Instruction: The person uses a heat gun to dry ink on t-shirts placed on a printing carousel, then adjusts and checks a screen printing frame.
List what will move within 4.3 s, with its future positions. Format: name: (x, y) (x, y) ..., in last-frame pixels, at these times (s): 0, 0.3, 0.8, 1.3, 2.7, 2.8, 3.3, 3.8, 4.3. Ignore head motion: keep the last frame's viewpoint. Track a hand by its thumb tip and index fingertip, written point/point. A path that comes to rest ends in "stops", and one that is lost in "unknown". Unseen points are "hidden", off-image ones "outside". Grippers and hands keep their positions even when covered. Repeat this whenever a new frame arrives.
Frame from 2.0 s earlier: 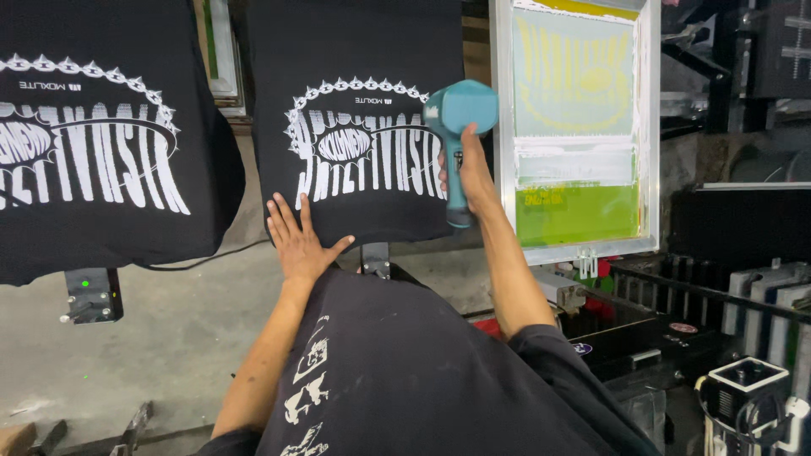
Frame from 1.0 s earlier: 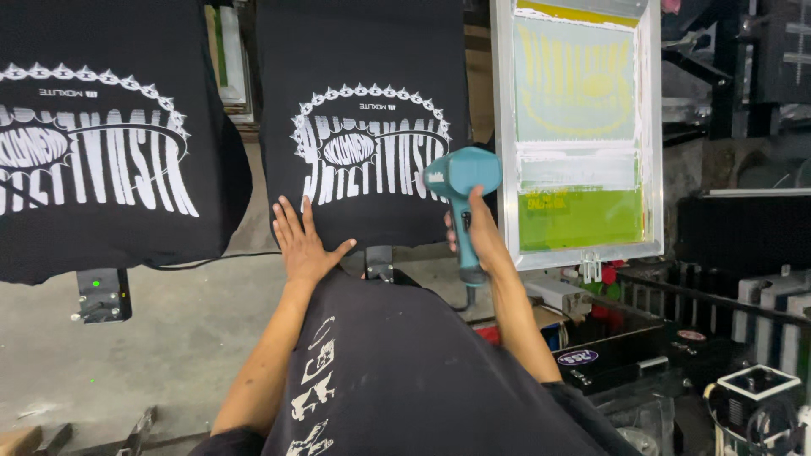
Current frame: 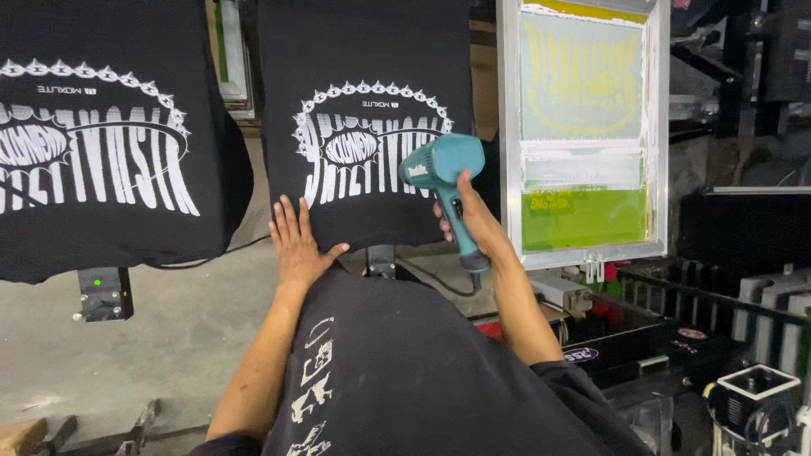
teal heat gun: (447, 181) (447, 197) (423, 137) (416, 161) (407, 181) (413, 183) (394, 168) (375, 138) (385, 158)
left hand: (350, 249)/(301, 200) (350, 248)/(301, 199) (339, 256)/(304, 201) (322, 259)/(302, 202) (328, 259)/(298, 204) (329, 261)/(299, 205) (329, 265)/(297, 211) stops
right hand: (465, 169)/(434, 202) (465, 188)/(435, 217) (439, 123)/(412, 158) (423, 148)/(403, 176) (420, 165)/(397, 199) (415, 170)/(400, 198) (410, 151)/(387, 199) (386, 120)/(364, 152) (386, 144)/(376, 168)

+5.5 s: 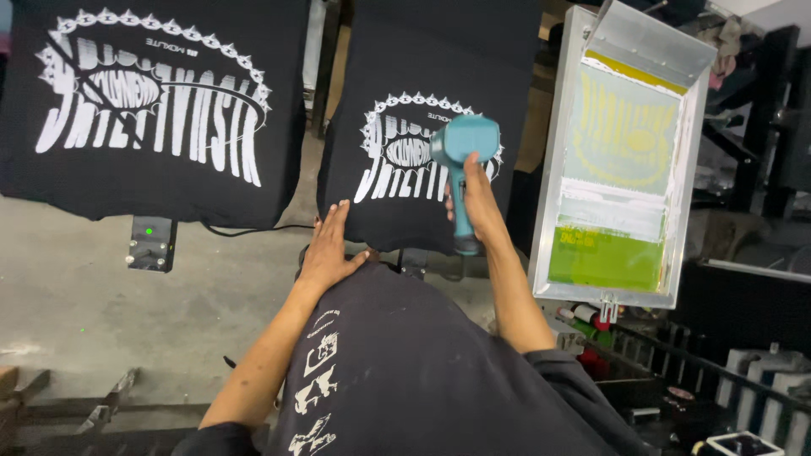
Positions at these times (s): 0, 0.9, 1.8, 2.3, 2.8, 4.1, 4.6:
teal heat gun: (463, 162) (456, 161) (443, 182) (436, 191) (417, 193) (406, 125) (406, 148)
right hand: (474, 149)/(448, 174) (479, 147)/(438, 176) (452, 168)/(430, 196) (445, 178)/(421, 212) (430, 186)/(413, 212) (413, 112)/(389, 134) (425, 136)/(401, 168)

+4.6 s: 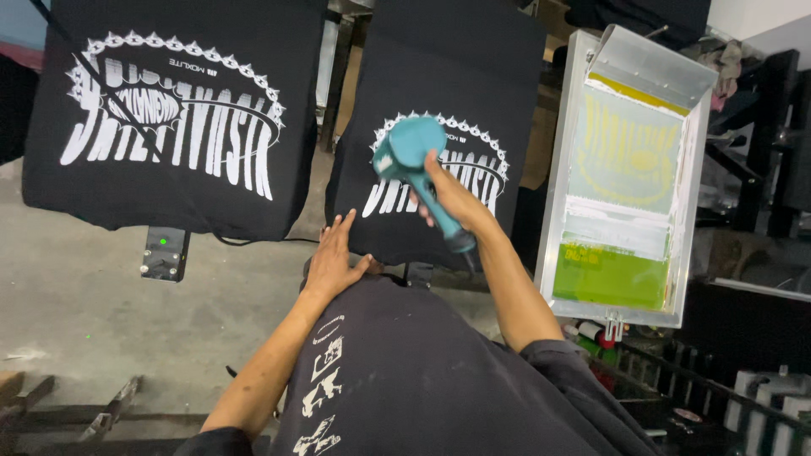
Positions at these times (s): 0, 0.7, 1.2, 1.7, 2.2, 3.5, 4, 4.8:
teal heat gun: (414, 165) (470, 156) (492, 179) (484, 219) (534, 175) (555, 180) (546, 141) (474, 110)
left hand: (370, 259)/(353, 210) (373, 256)/(360, 209) (381, 260)/(369, 215) (389, 257)/(375, 208) (387, 257)/(386, 212) (390, 239)/(383, 199) (390, 240)/(385, 202) (400, 242)/(389, 206)
right hand: (433, 154)/(409, 183) (492, 146)/(457, 175) (510, 167)/(475, 191) (499, 208)/(468, 230) (557, 167)/(514, 187) (596, 171)/(535, 191) (584, 131)/(526, 155) (507, 94)/(453, 125)

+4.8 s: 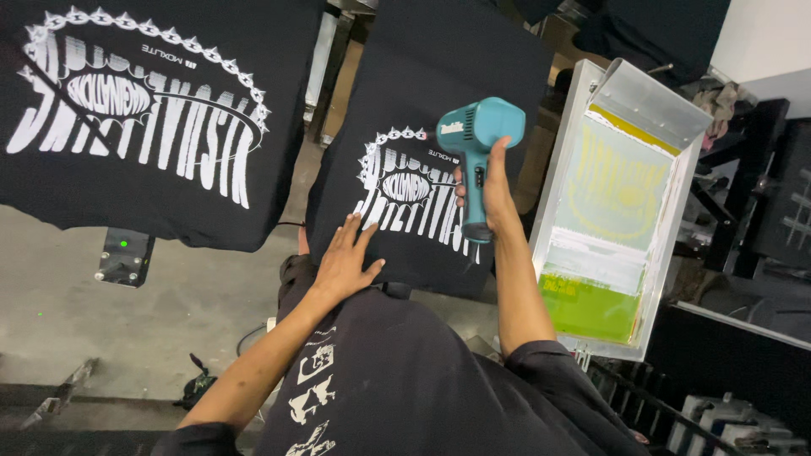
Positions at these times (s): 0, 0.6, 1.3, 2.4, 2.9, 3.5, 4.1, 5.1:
teal heat gun: (475, 146) (424, 145) (400, 180) (485, 149) (528, 172) (543, 226) (514, 186) (489, 176)
left hand: (383, 262)/(376, 224) (380, 265)/(373, 223) (383, 268)/(385, 231) (372, 269)/(372, 221) (375, 269)/(375, 222) (370, 250)/(357, 201) (376, 267)/(376, 216) (374, 266)/(373, 216)
right hand: (512, 137)/(451, 155) (450, 134)/(409, 169) (415, 169)/(388, 196) (515, 139)/(464, 169) (561, 166)/(500, 183) (564, 215)/(519, 234) (540, 180)/(486, 201) (527, 169)/(470, 193)

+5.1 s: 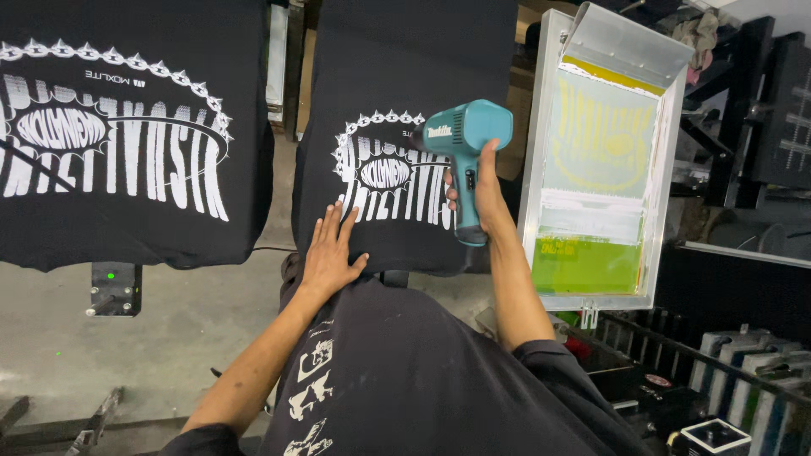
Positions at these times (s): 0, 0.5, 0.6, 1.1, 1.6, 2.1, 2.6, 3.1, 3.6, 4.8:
teal heat gun: (461, 148) (452, 151) (473, 151) (503, 212) (421, 188) (463, 248) (506, 184) (465, 22) (449, 5) (452, 34)
left hand: (366, 257)/(356, 208) (366, 261)/(362, 213) (365, 262)/(363, 216) (343, 248)/(328, 205) (333, 248)/(315, 201) (328, 255)/(308, 208) (339, 253)/(324, 205) (293, 251)/(257, 209) (260, 231)/(228, 205) (497, 250)/(485, 237)
right hand: (498, 135)/(446, 169) (487, 139)/(431, 165) (503, 144)/(449, 166) (523, 200)/(482, 221) (449, 181)/(404, 209) (480, 245)/(449, 253) (498, 210)/(487, 191) (453, 60)/(495, 19) (430, 56)/(444, 16) (651, 335)/(654, 329)

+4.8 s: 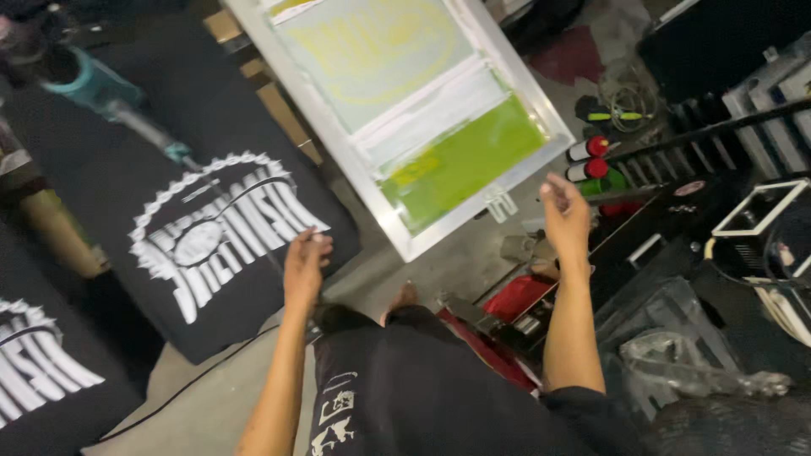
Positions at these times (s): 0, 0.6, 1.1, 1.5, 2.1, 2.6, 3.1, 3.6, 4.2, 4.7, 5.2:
aluminium screen printing frame with green mesh: (403, 86) (404, 92) (421, 57) outside outside outside outside outside outside outside outside
left hand: (319, 237)/(315, 230) (325, 129)/(312, 158) (334, 111)/(336, 128) (477, 27)/(485, 58) outside outside/(564, 16) outside outside outside outside outside
right hand: (543, 187)/(548, 177) (509, 69)/(514, 89) (556, 47)/(529, 81) outside outside outside outside outside outside outside outside

